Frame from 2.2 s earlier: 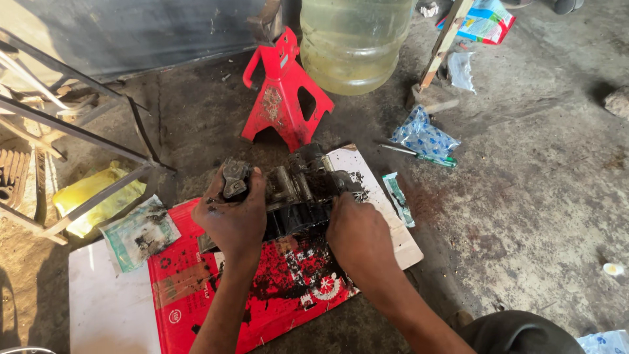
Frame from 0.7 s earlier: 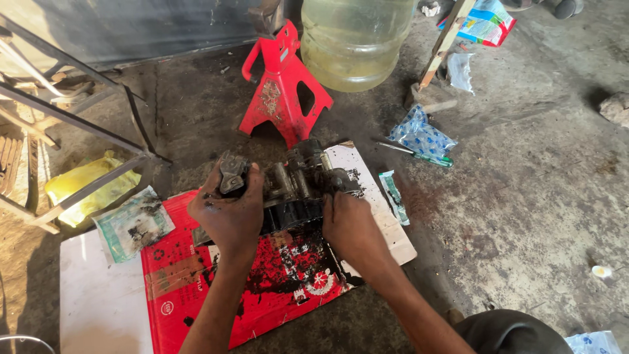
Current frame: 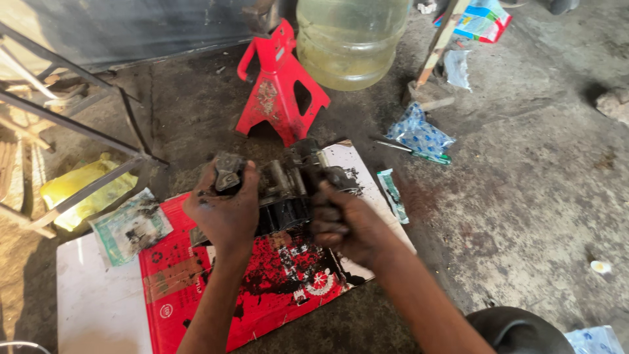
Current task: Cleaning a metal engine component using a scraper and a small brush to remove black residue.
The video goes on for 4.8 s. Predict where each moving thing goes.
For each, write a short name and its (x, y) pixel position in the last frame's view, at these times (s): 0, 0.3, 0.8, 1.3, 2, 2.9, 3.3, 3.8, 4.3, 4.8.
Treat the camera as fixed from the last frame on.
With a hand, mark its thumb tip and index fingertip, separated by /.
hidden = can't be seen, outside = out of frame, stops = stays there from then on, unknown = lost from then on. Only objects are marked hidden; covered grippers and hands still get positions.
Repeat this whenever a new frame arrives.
flat dark metal scraper: (314, 183) (337, 187) (341, 198) (326, 184) (316, 187) (324, 194) (319, 199) (316, 204) (313, 199) (317, 203)
right hand: (322, 183)/(326, 206) (338, 191)/(345, 212) (345, 201)/(358, 205) (326, 197)/(336, 199) (318, 200)/(329, 198) (333, 216)/(339, 219) (333, 220)/(336, 220) (329, 226)/(332, 221) (313, 218)/(324, 226) (321, 217)/(337, 228)

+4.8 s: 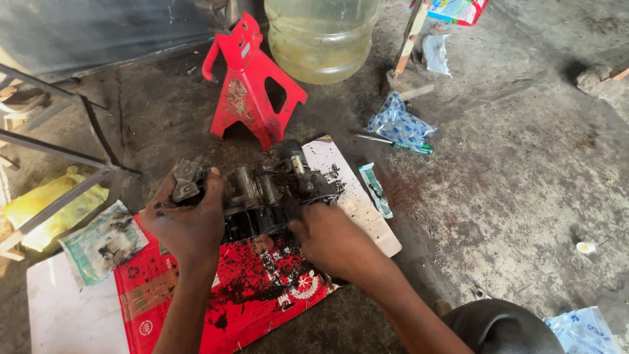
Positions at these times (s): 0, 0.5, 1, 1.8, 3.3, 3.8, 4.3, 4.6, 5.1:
greasy metal engine casing: (255, 201) (254, 200) (251, 203) (253, 203) (252, 205) (238, 204) (241, 204) stops
flat dark metal scraper: (292, 207) (289, 207) (305, 197) (305, 198) (300, 206) (273, 207) (277, 202) (271, 205) (277, 195)
left hand: (210, 170)/(195, 164) (212, 171)/(197, 165) (211, 173)/(203, 171) (214, 172)/(196, 163) (210, 173)/(198, 164) (183, 170)/(167, 170) (192, 171)/(184, 168) (189, 171)/(180, 168) (200, 175)/(193, 171)
right hand: (297, 222)/(315, 231) (296, 224)/(312, 232) (310, 202)/(318, 203) (303, 201)/(312, 204) (303, 212)/(311, 206) (275, 218)/(284, 222) (277, 210)/(287, 221) (274, 213)/(284, 223) (276, 206)/(285, 216)

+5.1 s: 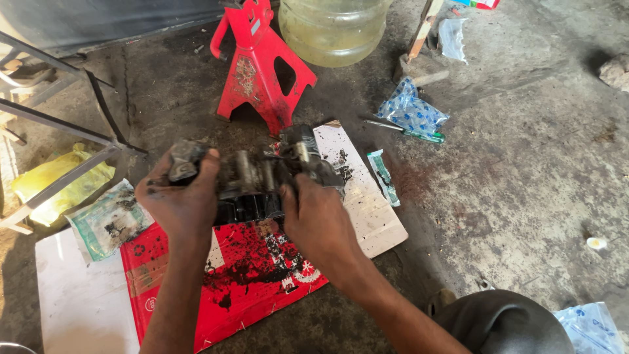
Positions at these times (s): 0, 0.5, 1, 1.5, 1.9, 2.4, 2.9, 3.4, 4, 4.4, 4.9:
flat dark metal scraper: (286, 176) (288, 180) (296, 190) (290, 193) (295, 189) (296, 179) (302, 183) (295, 186) (298, 186) (308, 192) (304, 198)
left hand: (209, 154)/(201, 150) (218, 153)/(208, 152) (218, 155)/(208, 151) (216, 148)/(207, 145) (220, 152)/(213, 152) (222, 154)/(213, 152) (221, 153)/(215, 151) (224, 154)/(212, 148) (222, 151)/(210, 145) (222, 151)/(211, 147) (225, 152)/(215, 150)
right hand: (285, 188)/(294, 198) (287, 196)/(300, 199) (300, 201)/(311, 213) (293, 211)/(300, 215) (304, 211)/(309, 210) (298, 198)/(305, 205) (302, 206)/(314, 209) (298, 203)/(302, 217) (302, 199)/(314, 217) (303, 212)/(322, 226) (310, 215)/(328, 229)

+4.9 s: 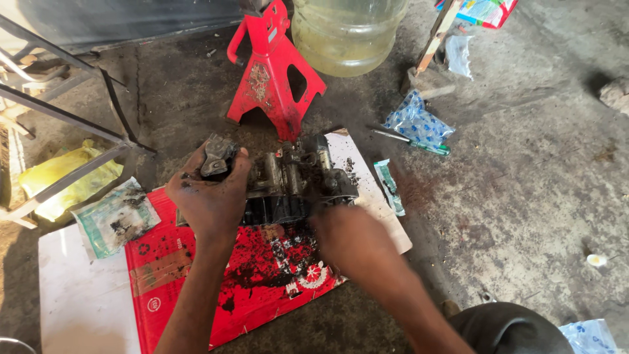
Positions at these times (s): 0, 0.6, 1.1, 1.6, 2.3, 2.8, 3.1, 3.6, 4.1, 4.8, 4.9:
greasy metal engine casing: (273, 189) (274, 188) (272, 189) (271, 186) (271, 191) (263, 194) stops
flat dark metal scraper: (314, 200) (319, 194) (313, 194) (311, 184) (328, 171) (307, 179) (306, 177) (305, 180) (310, 189) (304, 175) (307, 174)
right hand: (320, 217)/(337, 231) (313, 214)/(330, 229) (307, 210)/(324, 231) (308, 199)/(325, 217) (346, 177)/(342, 164) (319, 204)/(310, 192) (318, 201)/(311, 190) (320, 208)/(305, 188) (324, 219)/(312, 204) (318, 206)/(303, 188) (329, 205)/(310, 186)

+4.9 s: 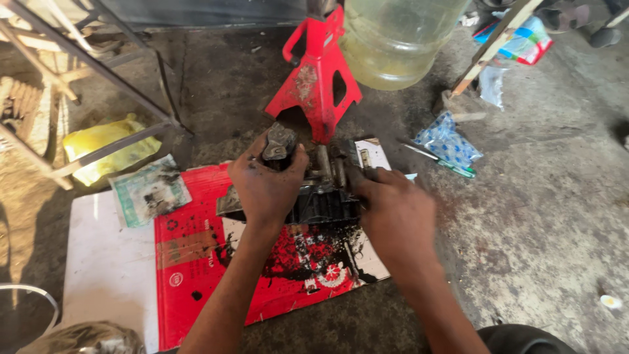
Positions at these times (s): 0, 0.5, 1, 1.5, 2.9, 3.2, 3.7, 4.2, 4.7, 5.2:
flat dark metal scraper: (354, 175) (363, 174) (357, 172) (355, 172) (360, 173) (361, 176) (369, 176) (361, 182) (369, 182) (368, 193)
right hand: (371, 207)/(355, 187) (372, 173)/(373, 163) (364, 186)/(374, 179) (361, 181)/(368, 172) (365, 185)/(375, 182) (371, 186)/(379, 183) (364, 176)/(371, 173) (361, 191)/(369, 191) (363, 180)/(370, 172) (375, 198)/(375, 194)

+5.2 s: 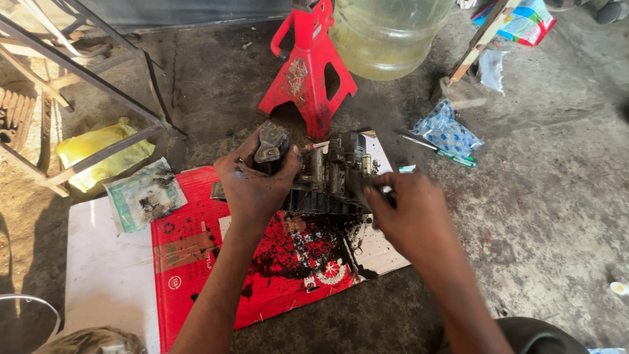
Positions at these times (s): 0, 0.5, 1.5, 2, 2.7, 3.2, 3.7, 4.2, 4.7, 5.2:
flat dark metal scraper: (362, 186) (356, 187) (402, 189) (392, 164) (405, 140) (374, 151) (377, 154) (406, 140) (375, 152) (373, 157)
left hand: (293, 148)/(283, 133) (292, 147)/(281, 132) (292, 144)/(281, 139) (282, 136)/(271, 126) (298, 141)/(283, 134) (296, 139)/(283, 132) (296, 140)/(282, 132) (292, 137)/(280, 125) stops
right hand: (369, 191)/(369, 186) (361, 192)/(364, 195) (391, 183)/(400, 159) (402, 169)/(405, 164) (413, 138)/(421, 127) (384, 149)/(387, 144) (395, 152)/(391, 143) (411, 144)/(406, 135) (382, 155)/(380, 136) (381, 162)/(386, 137)

